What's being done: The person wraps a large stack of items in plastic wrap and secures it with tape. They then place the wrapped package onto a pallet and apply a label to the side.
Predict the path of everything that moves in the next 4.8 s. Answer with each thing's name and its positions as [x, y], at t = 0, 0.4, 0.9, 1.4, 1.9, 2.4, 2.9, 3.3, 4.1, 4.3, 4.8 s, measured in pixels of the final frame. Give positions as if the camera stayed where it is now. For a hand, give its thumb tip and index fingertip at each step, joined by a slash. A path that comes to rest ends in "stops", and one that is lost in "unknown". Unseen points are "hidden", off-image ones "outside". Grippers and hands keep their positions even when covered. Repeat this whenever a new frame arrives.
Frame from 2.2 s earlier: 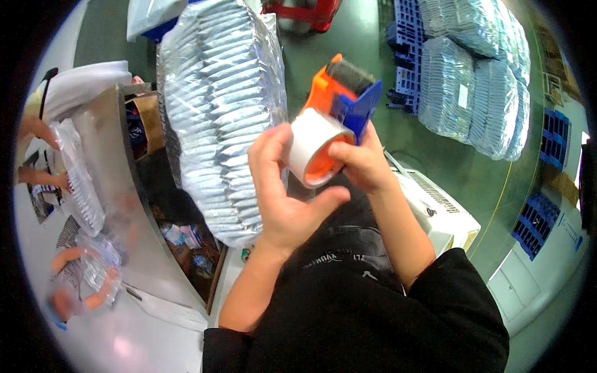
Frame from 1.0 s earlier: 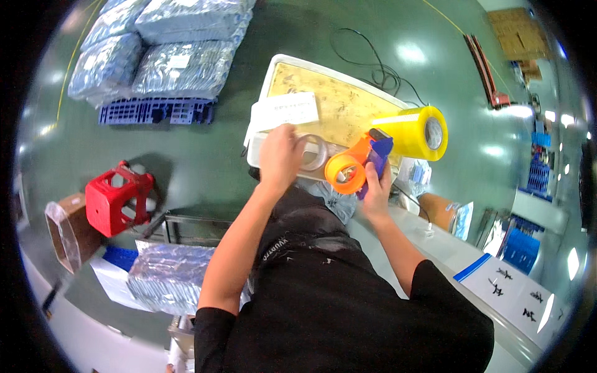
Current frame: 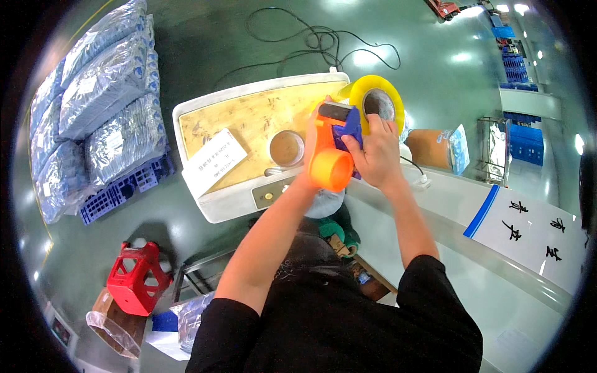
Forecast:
orange and blue tape dispenser: [336, 142] [401, 112] [419, 90] [254, 148] [224, 151] stops
yellow packing tape roll: [376, 106] [376, 106] [376, 106] [376, 106] [376, 106] [370, 103] [347, 142] [154, 287] outside outside outside
green-dotted tape end tab: hidden hidden hidden hidden hidden hidden [350, 159] [176, 311] outside outside outside
left hand: [354, 136]/[336, 105] [349, 141]/[329, 98] [379, 110]/[345, 82] [197, 184]/[200, 177] [282, 167]/[258, 137] [353, 138]/[333, 90] [303, 157]/[298, 123] [220, 335]/[123, 256] outside outside outside
right hand: [346, 140]/[358, 139] [399, 107]/[386, 102] [426, 93]/[418, 76] [275, 143]/[283, 142] [313, 142]/[340, 125] [347, 127]/[371, 127] [338, 211]/[352, 161] [281, 338]/[230, 292] outside outside outside

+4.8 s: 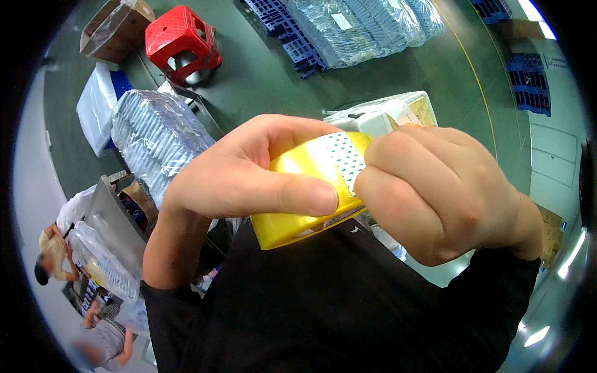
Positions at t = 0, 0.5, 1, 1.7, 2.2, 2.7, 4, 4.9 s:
yellow packing tape roll: [312, 189] [295, 201] [300, 175] [312, 184] [312, 188] [313, 183] [306, 160] [315, 202]
green-dotted tape end tab: [345, 160] [336, 187] [330, 143] [343, 171] [342, 167] [338, 157] [318, 124] [336, 189]
left hand: [342, 202]/[361, 152] [298, 246]/[351, 169] [318, 194]/[343, 138] [308, 259]/[353, 170] [313, 255]/[349, 172] [317, 241]/[341, 165] [325, 216]/[331, 137] [306, 260]/[339, 182]
right hand: [378, 210]/[377, 186] [373, 232]/[363, 193] [381, 197]/[366, 163] [368, 198]/[371, 183] [382, 202]/[370, 176] [378, 183]/[371, 173] [368, 161]/[345, 132] [361, 193]/[351, 179]

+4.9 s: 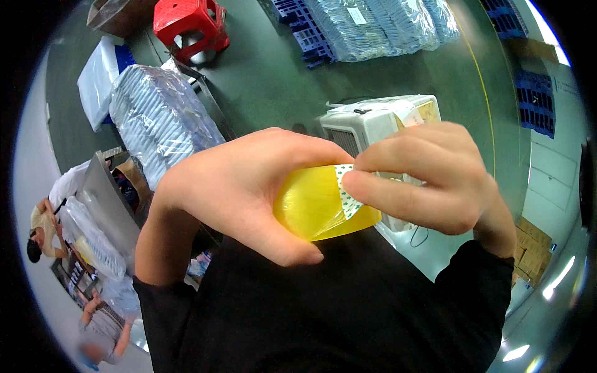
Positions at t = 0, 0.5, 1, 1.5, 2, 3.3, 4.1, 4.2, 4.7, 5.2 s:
orange and blue tape dispenser: [428, 139] [428, 139] [428, 139] [428, 139] [428, 139] [428, 139] [460, 126] [449, 95] [377, 98] [326, 104]
yellow packing tape roll: [324, 201] [336, 212] [364, 185] [381, 165] [389, 154] [358, 120] [382, 76] [378, 75] [329, 114] [291, 118]
green-dotted tape end tab: [348, 189] [358, 199] [398, 190] [398, 164] [426, 152] hidden [376, 13] [363, 8] hidden hidden
left hand: [307, 262]/[350, 181] [324, 256]/[363, 198] [353, 250]/[394, 147] [371, 194]/[381, 158] [392, 185]/[396, 154] [350, 99]/[347, 88] [371, 71]/[357, 30] [360, 48]/[351, 22] [290, 75]/[302, 73] [245, 96]/[265, 90]
right hand: [373, 197]/[366, 181] [386, 189]/[378, 191] [403, 179]/[417, 197] [411, 177]/[412, 177] [434, 158]/[440, 156] [435, 140]/[436, 142] [456, 135]/[462, 126] [443, 108]/[457, 100] [365, 127]/[397, 94] [302, 162]/[341, 99]

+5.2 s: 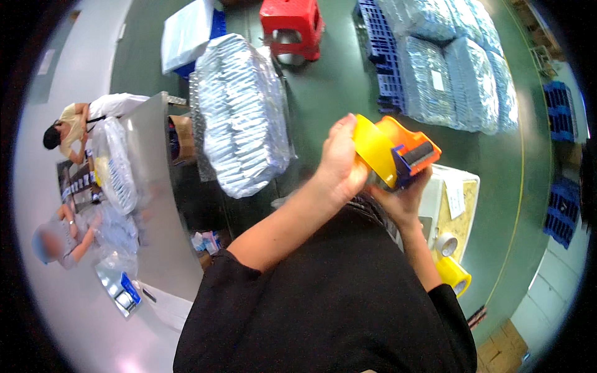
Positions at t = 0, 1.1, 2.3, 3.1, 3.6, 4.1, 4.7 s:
orange and blue tape dispenser: [407, 151] [399, 185] [399, 185] [420, 187] [432, 241] [444, 244] [425, 290]
yellow packing tape roll: [376, 150] [372, 166] [385, 153] [400, 209] [407, 244] [427, 259] [419, 294]
green-dotted tape end tab: hidden [387, 154] [382, 144] [427, 163] [453, 176] [496, 225] [455, 230]
left hand: [346, 115]/[363, 119] [389, 169]/[389, 137] [390, 126]/[383, 126] [425, 138]/[431, 137] [465, 167]/[460, 162] [511, 220]/[502, 217] [453, 239]/[452, 229]
right hand: [368, 189]/[418, 152] [379, 203]/[408, 164] [387, 206]/[411, 171] [411, 222]/[438, 169] [412, 265]/[455, 230] [432, 257]/[456, 232] [418, 299]/[433, 284]

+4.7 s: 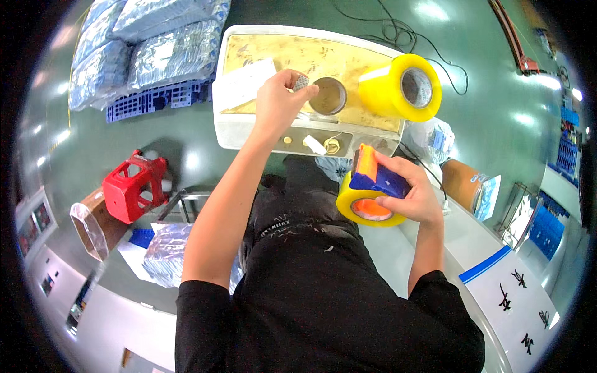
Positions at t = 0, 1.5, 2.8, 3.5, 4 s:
orange and blue tape dispenser: [375, 182] [235, 229] [134, 236] [150, 230] [152, 234]
yellow packing tape roll: [371, 201] hidden [137, 239] [152, 233] [154, 237]
left hand: [314, 90]/[301, 85] [205, 252]/[205, 229] [137, 255]/[144, 260] [159, 247]/[161, 253] [158, 249]/[161, 256]
right hand: [382, 204]/[377, 158] [262, 233]/[214, 228] [136, 238]/[131, 233] [148, 232]/[151, 228] [152, 236]/[152, 233]

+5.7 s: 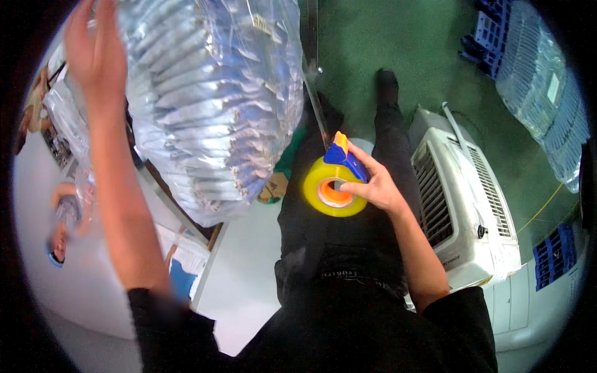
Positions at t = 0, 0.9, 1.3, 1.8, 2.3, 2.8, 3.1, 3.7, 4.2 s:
orange and blue tape dispenser: [341, 166] [284, 183] [269, 188] [190, 174] [196, 161] [197, 141] [171, 125] hidden hidden
yellow packing tape roll: [336, 187] [295, 216] [260, 190] [181, 167] [184, 150] [187, 124] [167, 107] hidden hidden
left hand: [109, 48]/[105, 30] [276, 208]/[286, 196] [251, 207]/[248, 189] [177, 179]/[170, 155] [167, 165]/[166, 145] [161, 179]/[157, 161] [176, 172]/[171, 161] [211, 200]/[197, 185] [205, 194]/[196, 184]
right hand: [342, 187]/[347, 143] [297, 215]/[303, 171] [177, 200]/[157, 188] [178, 187]/[170, 180] [199, 157]/[210, 156] [185, 149]/[211, 147] [157, 125]/[184, 129] unknown

